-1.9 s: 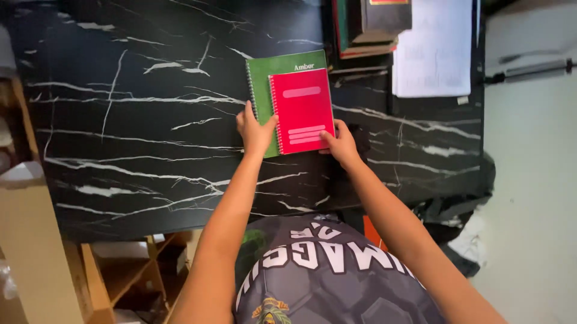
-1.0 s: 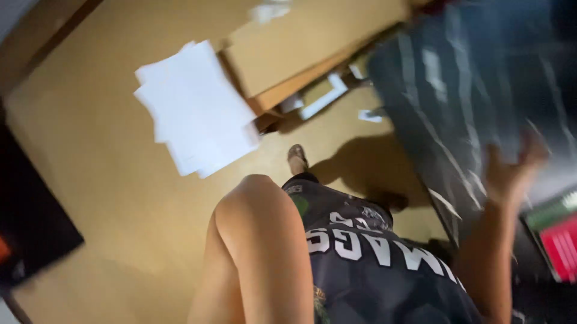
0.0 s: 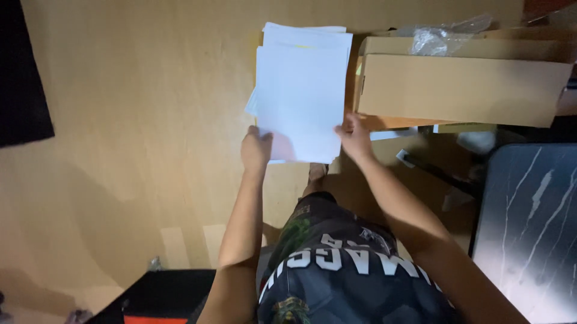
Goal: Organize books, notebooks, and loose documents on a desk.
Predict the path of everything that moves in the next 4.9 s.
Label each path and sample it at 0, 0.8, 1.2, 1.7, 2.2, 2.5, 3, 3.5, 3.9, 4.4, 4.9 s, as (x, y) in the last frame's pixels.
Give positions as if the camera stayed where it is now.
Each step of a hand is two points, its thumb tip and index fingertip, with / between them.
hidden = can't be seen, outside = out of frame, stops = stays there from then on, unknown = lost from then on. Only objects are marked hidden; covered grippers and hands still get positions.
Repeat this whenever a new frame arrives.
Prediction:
sheaf of white papers: (302, 95) (313, 112) (354, 113) (375, 110) (282, 93) (265, 104) (300, 137) (300, 137) (300, 137) (300, 137) (341, 163)
small printed form: (252, 103) (252, 103) (276, 91) (263, 81) hidden hidden hidden hidden hidden hidden (308, 222)
left hand: (270, 135)/(259, 133) (272, 148)/(275, 124) (270, 109)/(258, 92) (275, 117)/(238, 93) (256, 117)/(251, 104) (245, 135)/(229, 123) (364, 142)/(364, 120) outside (532, 309)/(555, 295) (260, 171)/(238, 159) (303, 207)/(302, 195)
right hand: (334, 127)/(347, 115) (322, 141)/(327, 124) (357, 156)/(355, 143) (375, 155)/(380, 133) (317, 109)/(325, 94) (293, 134)/(315, 101) (450, 237)/(460, 221) outside outside (365, 202)/(367, 187) (332, 176)/(341, 164)

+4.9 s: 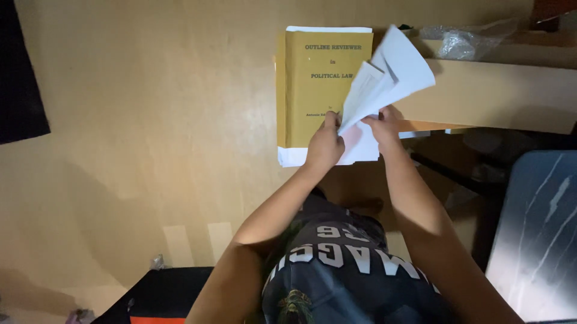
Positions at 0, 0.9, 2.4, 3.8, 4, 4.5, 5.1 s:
sheaf of white papers: (383, 83) outside outside outside outside outside outside
small printed form: (363, 93) hidden outside hidden hidden hidden hidden
left hand: (335, 135)/(336, 121) outside outside outside outside outside outside
right hand: (362, 119)/(371, 110) outside outside outside outside outside outside

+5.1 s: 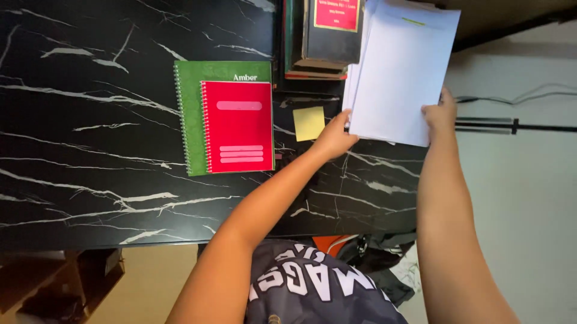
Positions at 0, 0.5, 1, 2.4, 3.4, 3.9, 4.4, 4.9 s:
red and green spiral notebooks: (228, 119) (228, 119) (228, 119) (228, 119) (228, 119) (228, 119) (228, 119) (308, 75)
sheaf of white papers: (401, 74) (390, 63) (411, 83) stops
stack of hardcover books: (325, 38) (325, 38) (325, 38) (329, 3) (184, 62) (114, 103) (100, 102) (100, 102)
left hand: (356, 134)/(348, 105) (350, 132)/(337, 106) (185, 155)/(155, 138) outside/(276, 16) (119, 54)/(142, 58) (57, 81)/(85, 116) (222, 156)/(192, 115) (261, 112)/(262, 80)
right hand: (423, 107)/(435, 85) (409, 93)/(430, 71) (280, 154)/(283, 136) (356, 8)/(337, 18) (203, 80)/(198, 79) (118, 119)/(145, 97) (300, 141)/(309, 135) (319, 119)/(337, 102)

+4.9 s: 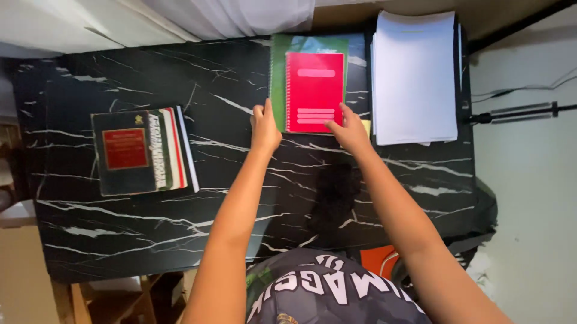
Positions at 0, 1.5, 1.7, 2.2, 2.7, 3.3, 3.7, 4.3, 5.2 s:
red and green spiral notebooks: (310, 86) (328, 61) stops
yellow sticky note pad: (365, 128) (336, 64) (336, 62) (333, 52) stops
stack of hardcover books: (140, 151) (140, 151) (140, 151) (140, 151) (177, 146) (283, 66) (276, 32) (272, 37) (264, 46)
left hand: (272, 128)/(268, 98) (295, 134)/(281, 111) (269, 167)/(264, 149) (109, 226)/(107, 220) (134, 161)/(147, 149) (254, 81)/(241, 77) (229, 45)/(248, 49) (226, 96)/(241, 101) (245, 77)/(238, 63)
right hand: (326, 122)/(342, 103) (341, 98)/(333, 67) (335, 89)/(328, 73) (285, 113)/(286, 94) (199, 163)/(205, 143) (308, 71)/(304, 73) (304, 38)/(310, 44) (306, 70)/(296, 77) (272, 64)/(273, 53)

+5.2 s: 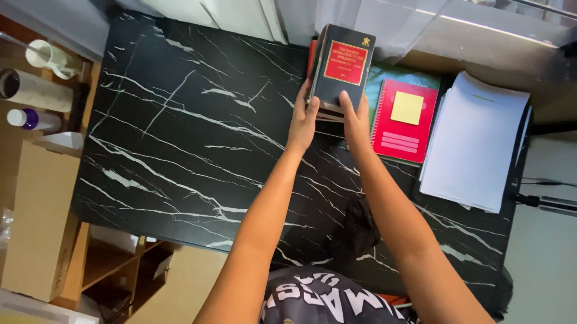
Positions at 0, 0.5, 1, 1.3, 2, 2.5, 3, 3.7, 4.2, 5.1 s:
stack of hardcover books: (342, 74) (346, 75) (343, 74) (340, 71) (340, 69) (340, 68) (369, 137) stops
yellow political law book: outside outside outside outside outside outside outside outside outside (202, 257)
left hand: (315, 97)/(308, 79) (320, 106)/(308, 85) (331, 112)/(305, 85) (311, 112)/(305, 88) (310, 109)/(304, 86) (305, 119)/(300, 92) (142, 243)/(141, 235) outside outside (184, 301)/(187, 268)
right hand: (343, 93)/(344, 81) (354, 96)/(359, 83) (351, 96)/(372, 76) (337, 118)/(351, 89) (336, 115)/(348, 92) (338, 114)/(347, 95) (274, 212)/(279, 188) outside outside (243, 252)/(245, 223)

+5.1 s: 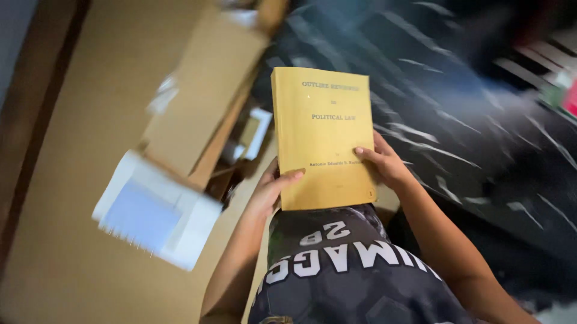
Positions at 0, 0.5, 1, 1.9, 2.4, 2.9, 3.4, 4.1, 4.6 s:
yellow political law book: (325, 138) (428, 134) (426, 133) (416, 136) (409, 137) (418, 133) (405, 134) (417, 132) (406, 135)
black cloth: (476, 160) (476, 160) (495, 168) (441, 96) (396, 102) (348, 153) (463, 99) (384, 98) (415, 60)
left hand: (298, 175)/(296, 152) (371, 140)/(364, 126) (346, 146)/(340, 133) (331, 142)/(336, 136) (320, 136)/(333, 137) (319, 133)/(328, 133) (342, 145)/(337, 134) (366, 158)/(347, 143) (361, 152)/(342, 135)
right hand: (356, 149)/(356, 127) (454, 174)/(450, 164) (520, 163)/(524, 151) (407, 117)/(429, 99) (406, 117)/(399, 95) (349, 179)/(350, 152) (443, 120)/(465, 97) (385, 113)/(378, 103) (418, 62)/(410, 55)

